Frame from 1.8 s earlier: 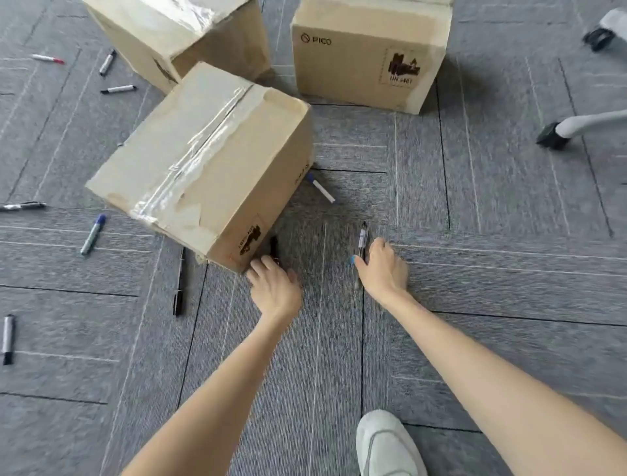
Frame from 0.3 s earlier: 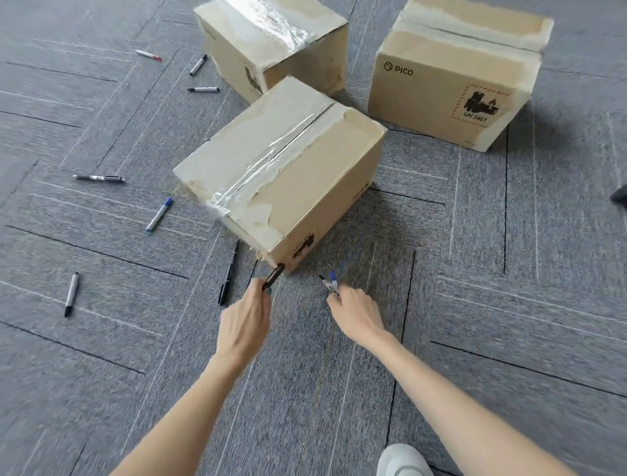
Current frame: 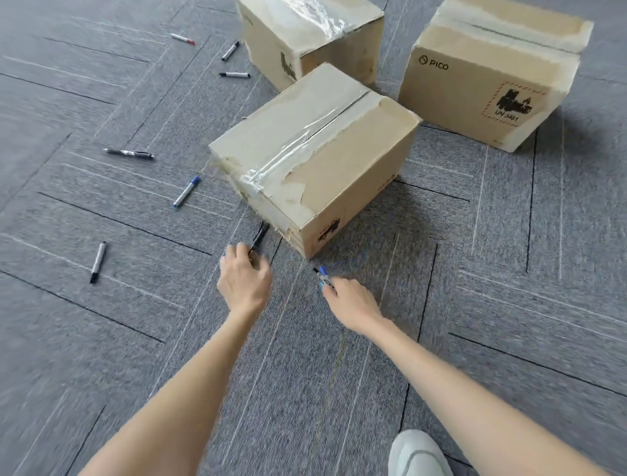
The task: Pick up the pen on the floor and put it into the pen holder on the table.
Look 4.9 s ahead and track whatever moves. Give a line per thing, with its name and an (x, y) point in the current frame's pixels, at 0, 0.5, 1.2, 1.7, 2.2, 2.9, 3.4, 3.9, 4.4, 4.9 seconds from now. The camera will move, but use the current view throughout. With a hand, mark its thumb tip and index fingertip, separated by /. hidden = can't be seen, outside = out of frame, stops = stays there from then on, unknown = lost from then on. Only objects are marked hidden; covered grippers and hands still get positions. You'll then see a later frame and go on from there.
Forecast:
black pen: (259, 238) (256, 243) (40, 221) (60, 210) (84, 244) (66, 188) (54, 181) outside hidden hidden
clear gel pen: (324, 279) (300, 288) (124, 223) (126, 202) (172, 200) (124, 171) hidden hidden hidden hidden
blue-capped white marker: (325, 276) (294, 281) (110, 219) (127, 203) (170, 200) hidden hidden hidden hidden hidden
black pen: (253, 252) (253, 248) (44, 227) (66, 211) (88, 245) (70, 186) (57, 179) outside hidden hidden
black-capped white marker: (98, 262) (98, 262) hidden hidden (101, 252) (77, 200) (66, 188) outside hidden outside
blue-capped white marker: (186, 192) (186, 192) (186, 192) (186, 192) (187, 185) (135, 168) (130, 159) (83, 142) outside hidden
black gel pen: (129, 153) (129, 153) (129, 153) (129, 153) (129, 153) (129, 153) (122, 159) (82, 136) outside hidden
left hand: (263, 253)/(250, 256) (255, 251)/(243, 258) (52, 245)/(59, 255) (65, 223)/(77, 228) (107, 254)/(89, 263) (73, 194)/(86, 206) (63, 191)/(76, 196) outside/(12, 133) unknown
right hand: (325, 284)/(334, 300) (294, 290)/(293, 302) (135, 232)/(131, 241) (137, 206)/(138, 211) (190, 194)/(184, 195) (126, 170)/(138, 167) (130, 155)/(137, 153) (61, 138)/(86, 146) outside unknown

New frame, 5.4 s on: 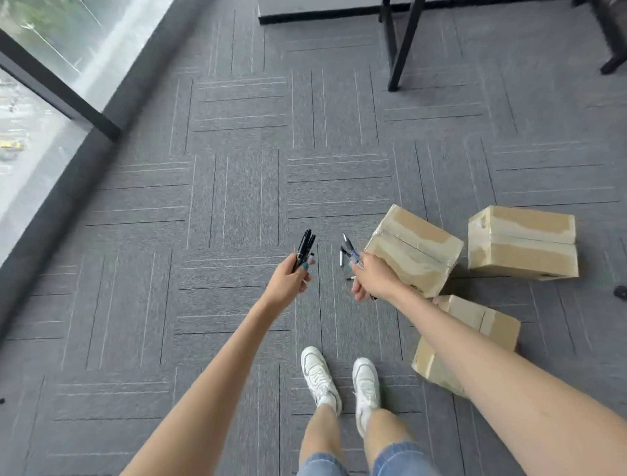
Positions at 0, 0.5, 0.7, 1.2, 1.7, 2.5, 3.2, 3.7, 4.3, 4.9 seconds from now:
black pen: (304, 245) (314, 249) (311, 252) (309, 248) (329, 252) hidden hidden hidden hidden hidden
black pen: (309, 248) (316, 251) (314, 254) (311, 251) (333, 251) hidden hidden hidden hidden hidden
black-capped white marker: (327, 303) (312, 259) (310, 260) hidden hidden hidden hidden hidden hidden hidden
blue-capped white marker: (356, 259) (346, 264) (349, 266) (355, 271) (357, 271) (362, 272) (377, 236) (474, 86) outside outside
black gel pen: (351, 248) (341, 258) (344, 261) (349, 268) (352, 268) (357, 266) (369, 226) (467, 53) outside outside
red-capped white marker: (299, 255) (299, 255) (299, 255) (306, 256) (323, 272) hidden hidden (390, 130) outside outside
black-capped white marker: (351, 279) (351, 279) (351, 279) (352, 278) (359, 286) (361, 286) (375, 265) (461, 147) hidden hidden
black-capped white marker: (342, 257) (342, 257) (342, 257) (342, 257) (342, 257) (341, 252) (337, 221) (415, 41) outside outside
left hand: (305, 264)/(313, 265) (319, 259)/(313, 263) (314, 262)/(308, 261) (305, 256)/(302, 252) (326, 258)/(325, 264) (342, 257)/(340, 262) (348, 229)/(346, 235) (436, 68)/(436, 79) outside outside
right hand: (351, 265)/(349, 265) (342, 266)/(345, 271) (342, 268)/(349, 265) (350, 280)/(353, 271) (353, 275)/(357, 279) (355, 273)/(356, 275) (368, 240)/(370, 246) (458, 90)/(457, 114) outside outside

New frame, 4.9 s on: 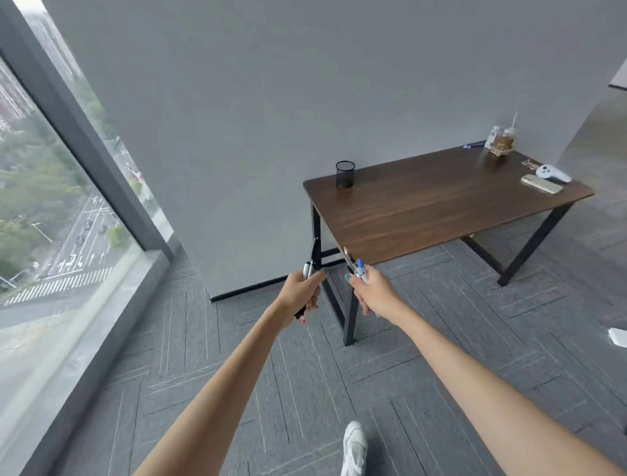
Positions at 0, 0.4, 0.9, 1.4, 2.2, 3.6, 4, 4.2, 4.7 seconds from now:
blue-capped white marker: (362, 270) (362, 187) (358, 146) (357, 140) (349, 157) hidden hidden hidden hidden
black gel pen: (351, 261) (356, 181) (353, 142) (354, 135) (346, 158) hidden hidden hidden hidden
red-capped white marker: (303, 316) (321, 215) (331, 166) hidden hidden (348, 159) (342, 163) (337, 164) (333, 165)
black-capped white marker: (308, 268) (324, 184) (331, 146) (332, 146) (327, 152) hidden hidden hidden hidden
left hand: (325, 273)/(313, 283) (336, 189)/(329, 193) (343, 147)/(337, 153) (341, 148)/(341, 148) (332, 147)/(338, 153) (353, 160)/(343, 154) (352, 168)/(340, 165) (346, 168)/(334, 167) (342, 168)/(327, 166)
right hand: (349, 274)/(352, 281) (354, 192)/(355, 197) (351, 149)/(352, 152) (348, 139)/(351, 144) (345, 148)/(345, 150) (357, 158)/(352, 161) (351, 166)/(347, 163) (347, 165)/(342, 162) (345, 165)/(341, 164)

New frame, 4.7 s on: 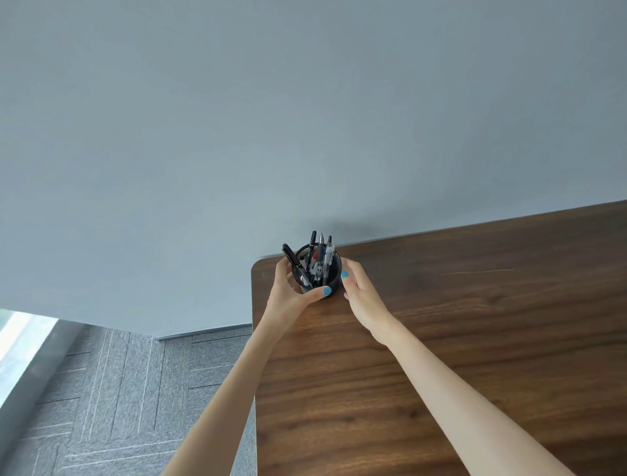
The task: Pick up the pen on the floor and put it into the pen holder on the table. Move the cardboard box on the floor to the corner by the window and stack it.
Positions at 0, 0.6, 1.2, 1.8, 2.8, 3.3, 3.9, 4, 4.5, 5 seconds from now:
left hand: (331, 290)/(301, 258) (272, 364)/(274, 347) outside outside unknown
right hand: (344, 273)/(338, 257) (328, 384)/(314, 372) outside outside unknown

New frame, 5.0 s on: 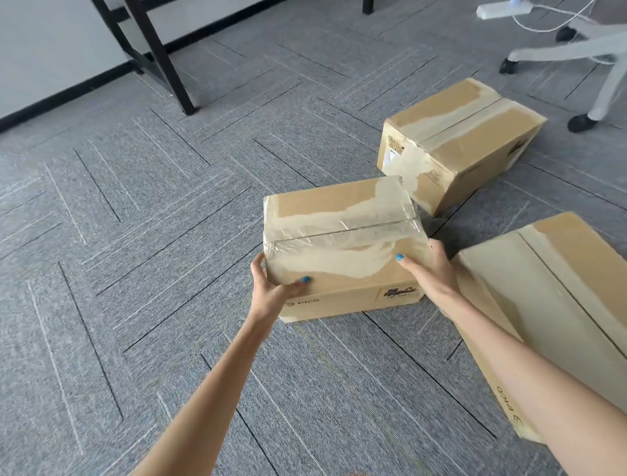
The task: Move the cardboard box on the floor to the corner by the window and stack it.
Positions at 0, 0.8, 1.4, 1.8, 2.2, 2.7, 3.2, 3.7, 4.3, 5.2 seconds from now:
taped cardboard box: (345, 248) (312, 171) hidden hidden hidden hidden hidden outside outside outside
left hand: (309, 283)/(270, 251) (156, 99)/(82, 51) unknown
right hand: (397, 257)/(417, 245) (449, 38)/(502, 42) unknown

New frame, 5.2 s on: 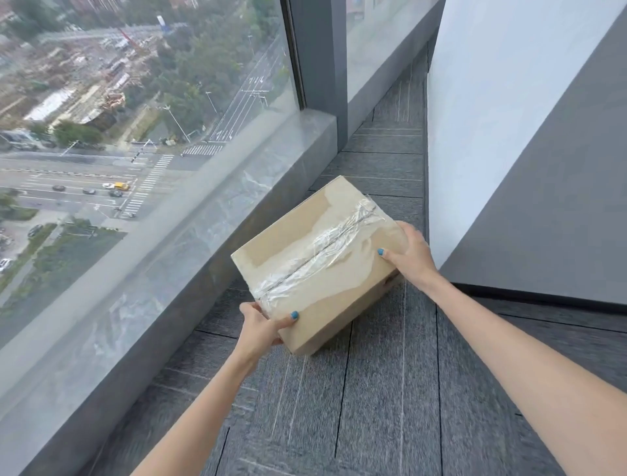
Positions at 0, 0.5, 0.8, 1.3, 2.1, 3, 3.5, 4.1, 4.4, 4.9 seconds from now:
taped cardboard box: (319, 264) (331, 263) (348, 258) (349, 259) (375, 212) (383, 166) (386, 155) stops
left hand: (297, 314)/(266, 304) (321, 309)/(284, 301) (343, 303)/(323, 306) (303, 278)/(277, 251) (339, 247)/(339, 221) (353, 183)/(353, 164) (366, 187)/(365, 159) outside unknown
right hand: (378, 251)/(394, 224) (378, 261)/(423, 228) (381, 277)/(416, 241) (345, 326)/(386, 269) (422, 264)/(412, 223) (417, 191)/(422, 165) (394, 211)/(401, 171) outside unknown

